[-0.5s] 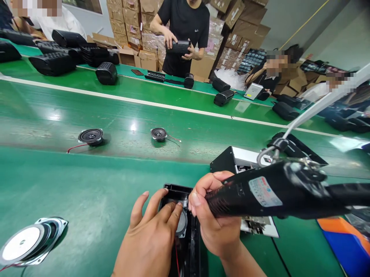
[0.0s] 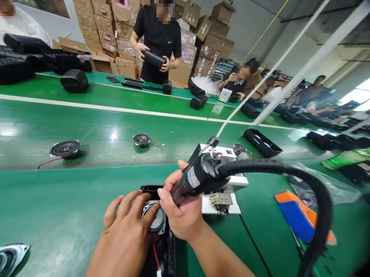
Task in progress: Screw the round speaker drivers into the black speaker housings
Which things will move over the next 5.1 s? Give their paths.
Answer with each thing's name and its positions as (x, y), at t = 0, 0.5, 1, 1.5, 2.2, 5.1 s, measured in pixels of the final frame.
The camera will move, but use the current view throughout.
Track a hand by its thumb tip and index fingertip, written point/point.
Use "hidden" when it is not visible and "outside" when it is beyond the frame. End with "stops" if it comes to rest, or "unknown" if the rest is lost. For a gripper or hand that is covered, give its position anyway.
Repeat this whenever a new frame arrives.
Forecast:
black electric screwdriver: (194, 179) (366, 251) (321, 235) (270, 272) (261, 260) (303, 214)
black speaker housing: (161, 239) (169, 247) (170, 259) (171, 264) (172, 264) outside
round silver speaker driver: (155, 217) (163, 227) (169, 235) (166, 236) (168, 236) (174, 241)
round silver speaker driver: (7, 259) (7, 259) (7, 259) (7, 259) (7, 259) outside
left hand: (141, 224)/(159, 205) (158, 221)/(162, 208) (156, 231)/(169, 212) (163, 234)/(173, 212) (165, 236)/(176, 215) outside/(180, 276)
right hand: (165, 189)/(176, 180) (279, 205)/(365, 198) (253, 217)/(287, 190) (213, 239)/(253, 218) (192, 239)/(214, 223) (241, 211)/(268, 186)

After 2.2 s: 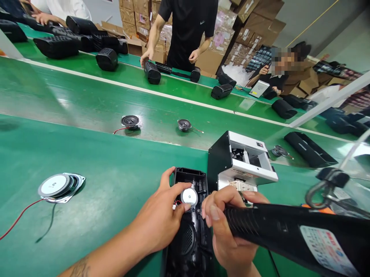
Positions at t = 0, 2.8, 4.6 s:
black electric screwdriver: (289, 233) (354, 207) (294, 225)
black speaker housing: (190, 220) (189, 225) (187, 229)
round silver speaker driver: (58, 186) (196, 259) (194, 244)
left hand: (180, 202)/(192, 189) (163, 257)/(193, 232) (168, 251)/(191, 238)
right hand: (212, 205)/(240, 194) (270, 192)/(309, 174) (209, 213)/(230, 198)

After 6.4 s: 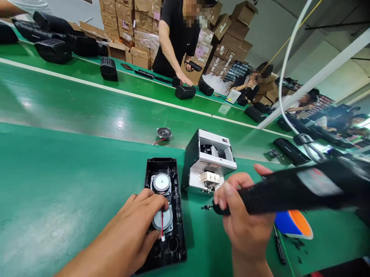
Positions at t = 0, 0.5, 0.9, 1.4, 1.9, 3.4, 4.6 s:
black electric screwdriver: (289, 190) (241, 254) (237, 249) (240, 237) hidden (239, 268) outside
black speaker housing: (164, 211) (166, 212) (167, 210) (167, 209) (166, 208) (160, 220) (164, 218)
round silver speaker driver: (161, 182) (161, 182) (161, 182) (161, 182) (161, 182) (147, 199) (148, 204)
round silver speaker driver: (162, 218) (164, 218) (166, 218) (167, 217) (165, 217) (172, 222) (171, 222)
left hand: (150, 225)/(168, 216) (150, 231)/(167, 218) (152, 231)/(167, 220) (153, 230)/(167, 224) (150, 206)/(172, 200) (156, 253)/(169, 223) (163, 209)/(178, 189)
right hand: (229, 180)/(262, 166) (213, 237)/(216, 250) (195, 229)/(225, 222) (182, 227)/(206, 213) unknown

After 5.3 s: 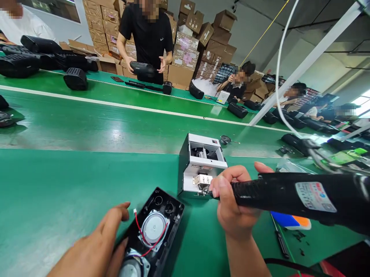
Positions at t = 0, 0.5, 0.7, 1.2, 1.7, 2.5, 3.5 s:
black electric screwdriver: (289, 194) (278, 214) (274, 251) (240, 257) (209, 267) (291, 274) (269, 254)
black speaker housing: (149, 242) (168, 247) (170, 247) (169, 251) (169, 250) (162, 244) (158, 237)
round silver speaker driver: (131, 270) (155, 271) (163, 272) outside outside (154, 271) (155, 254)
round silver speaker driver: (154, 228) (167, 228) (167, 228) (167, 228) (168, 228) (162, 228) (159, 210)
left hand: (120, 230)/(129, 213) outside/(175, 254) outside/(179, 244) outside/(179, 240) outside/(181, 241) (151, 266)/(165, 221) (155, 258)/(156, 199)
right hand: (220, 177)/(255, 165) (228, 193)/(263, 180) (242, 223)/(271, 233) (204, 254)/(213, 254) outside/(196, 229) (202, 255)/(249, 249) (246, 246)/(261, 252)

